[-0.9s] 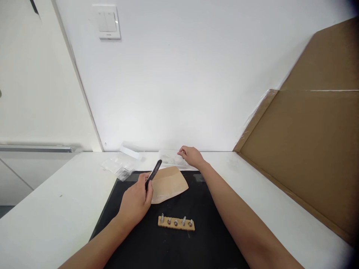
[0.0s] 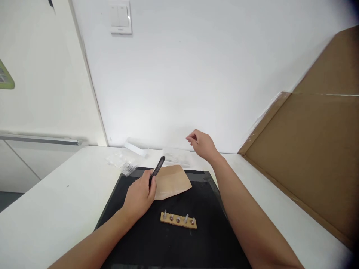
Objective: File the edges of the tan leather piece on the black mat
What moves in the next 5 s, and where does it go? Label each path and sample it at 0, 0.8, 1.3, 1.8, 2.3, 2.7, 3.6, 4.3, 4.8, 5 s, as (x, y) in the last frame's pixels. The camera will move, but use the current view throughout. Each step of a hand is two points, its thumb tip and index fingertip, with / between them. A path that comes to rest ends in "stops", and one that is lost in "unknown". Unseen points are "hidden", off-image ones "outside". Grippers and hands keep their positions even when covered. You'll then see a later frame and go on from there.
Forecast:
black nail file: (156, 171) (159, 174) (167, 181) (165, 181) (164, 180) (164, 179) (162, 187) (162, 181) stops
clear artificial nail tip: (187, 139) (162, 173) (172, 174) (176, 174) (167, 179) (168, 175) (174, 173) (169, 177) (166, 180) (166, 178)
left hand: (153, 178)/(154, 177) (157, 180)/(158, 183) (164, 189)/(163, 192) (162, 186)/(162, 190) (162, 184)/(162, 194) (162, 184)/(161, 192) (167, 189)/(161, 191) (161, 182)/(157, 188) (162, 181)/(157, 191) (163, 182)/(158, 191)
right hand: (189, 138)/(189, 140) (166, 172)/(166, 173) (177, 177)/(172, 177) (177, 175)/(178, 179) (171, 175)/(173, 182) (171, 176)/(172, 184) (176, 173)/(178, 177) (172, 174)/(174, 180) (170, 175)/(173, 183) (170, 176)/(172, 184)

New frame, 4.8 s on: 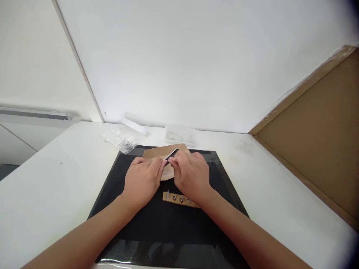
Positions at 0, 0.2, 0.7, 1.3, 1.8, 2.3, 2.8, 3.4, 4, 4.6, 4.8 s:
black nail file: (165, 161) (165, 160) (158, 156) (165, 156) (162, 156) (160, 152) (159, 154) (156, 154) (157, 155) (165, 160) (166, 162)
clear artificial nail tip: (169, 160) (170, 158) (183, 150) (176, 157) (178, 154) (176, 156) (174, 164) (171, 167) (175, 160) (176, 157) (175, 156)
left hand: (165, 161)/(159, 170) (165, 161)/(159, 170) (159, 161)/(157, 149) (161, 162)/(166, 162) (160, 160)/(163, 166) (161, 160)/(164, 148) (171, 168)/(174, 163) (166, 165)/(167, 167) (160, 160)/(162, 147) (166, 164)/(166, 178) (167, 164)/(168, 178)
right hand: (175, 155)/(177, 163) (174, 156)/(177, 164) (184, 149)/(186, 151) (178, 158)/(178, 157) (179, 155)/(178, 155) (177, 156)/(179, 159) (175, 163)/(179, 167) (173, 169)/(172, 166) (176, 162)/(176, 158) (178, 160)/(177, 160) (178, 160)/(176, 160)

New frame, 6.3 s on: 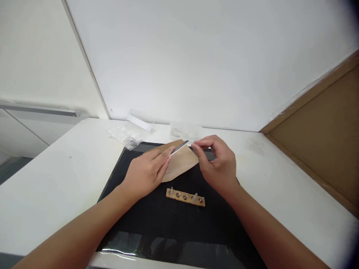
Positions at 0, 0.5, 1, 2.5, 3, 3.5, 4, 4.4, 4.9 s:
black nail file: (169, 154) (157, 160) stops
clear artificial nail tip: (191, 144) (186, 152) (181, 160) (213, 180) (212, 193) (207, 198) stops
left hand: (168, 160)/(174, 153) (169, 158)/(177, 153) (177, 165)/(184, 160) (179, 168)/(175, 176) (169, 166)/(183, 157) (166, 168)/(182, 160) (165, 173)/(181, 166) stops
right hand: (195, 146)/(196, 146) (185, 153)/(190, 148) (181, 162)/(186, 162) (202, 187)/(208, 174) (205, 203)/(214, 189) (202, 209)/(210, 194) (201, 211)/(210, 195) (200, 209)/(210, 196) (201, 207)/(209, 196)

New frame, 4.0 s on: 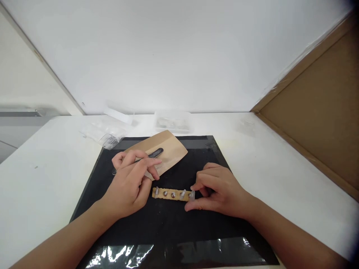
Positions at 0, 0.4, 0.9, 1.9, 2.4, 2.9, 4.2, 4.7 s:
clear artificial nail tip: (192, 196) (192, 195) (192, 194) (191, 196) (192, 196) (191, 195) (187, 195) (194, 205)
left hand: (144, 174)/(162, 164) (145, 174)/(161, 164) (145, 174)/(161, 165) (145, 174)/(157, 162) (147, 173)/(159, 164) (152, 177)/(162, 176) (151, 178)/(161, 175) (174, 200)/(183, 201)
right hand: (188, 211)/(198, 191) (188, 208)/(198, 191) (189, 206)/(197, 191) (189, 211)/(194, 192) (190, 209)/(194, 195) (187, 205)/(191, 194) (186, 204)/(189, 191) (192, 224)/(193, 199)

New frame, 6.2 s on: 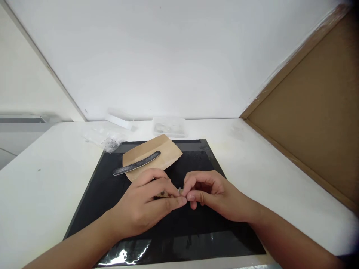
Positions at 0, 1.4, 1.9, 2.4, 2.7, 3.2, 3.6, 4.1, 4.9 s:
clear artificial nail tip: (185, 196) (188, 186) (187, 192) stops
left hand: (177, 201)/(185, 202) (174, 196)/(180, 196) (173, 211)/(182, 210) (164, 204)/(173, 206) (164, 204)/(173, 205) (163, 205)/(172, 207) (162, 206)/(171, 206) (161, 202)/(171, 204) (158, 199)/(169, 201)
right hand: (186, 198)/(185, 198) (184, 194)/(190, 182) (188, 195)/(190, 190) (189, 193)/(192, 193) (188, 192)/(192, 195) stops

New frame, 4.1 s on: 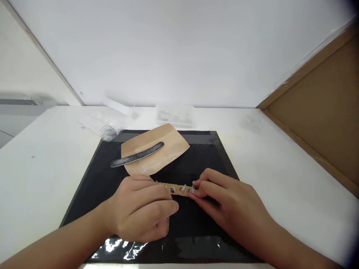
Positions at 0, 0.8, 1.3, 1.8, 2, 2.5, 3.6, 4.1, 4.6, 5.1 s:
black nail file: (137, 155) (137, 155) (137, 155) (137, 155) (137, 155) (137, 155) (136, 156) (138, 152) (132, 136) (133, 138)
left hand: (162, 203)/(174, 208) (160, 200)/(173, 204) (160, 200)/(172, 204) (160, 200)/(172, 205) (159, 200)/(172, 204) (161, 195)/(172, 197) (144, 152)/(146, 152) (138, 147)/(141, 152) (132, 139)/(132, 139) (132, 140)/(133, 137)
right hand: (196, 191)/(200, 197) (195, 193)/(199, 195) (194, 194)/(199, 195) (194, 193)/(198, 195) (194, 192)/(198, 195) (201, 187)/(204, 181) (212, 146)/(208, 150) (209, 145)/(205, 150) (187, 113)/(185, 112) (182, 120)/(181, 120)

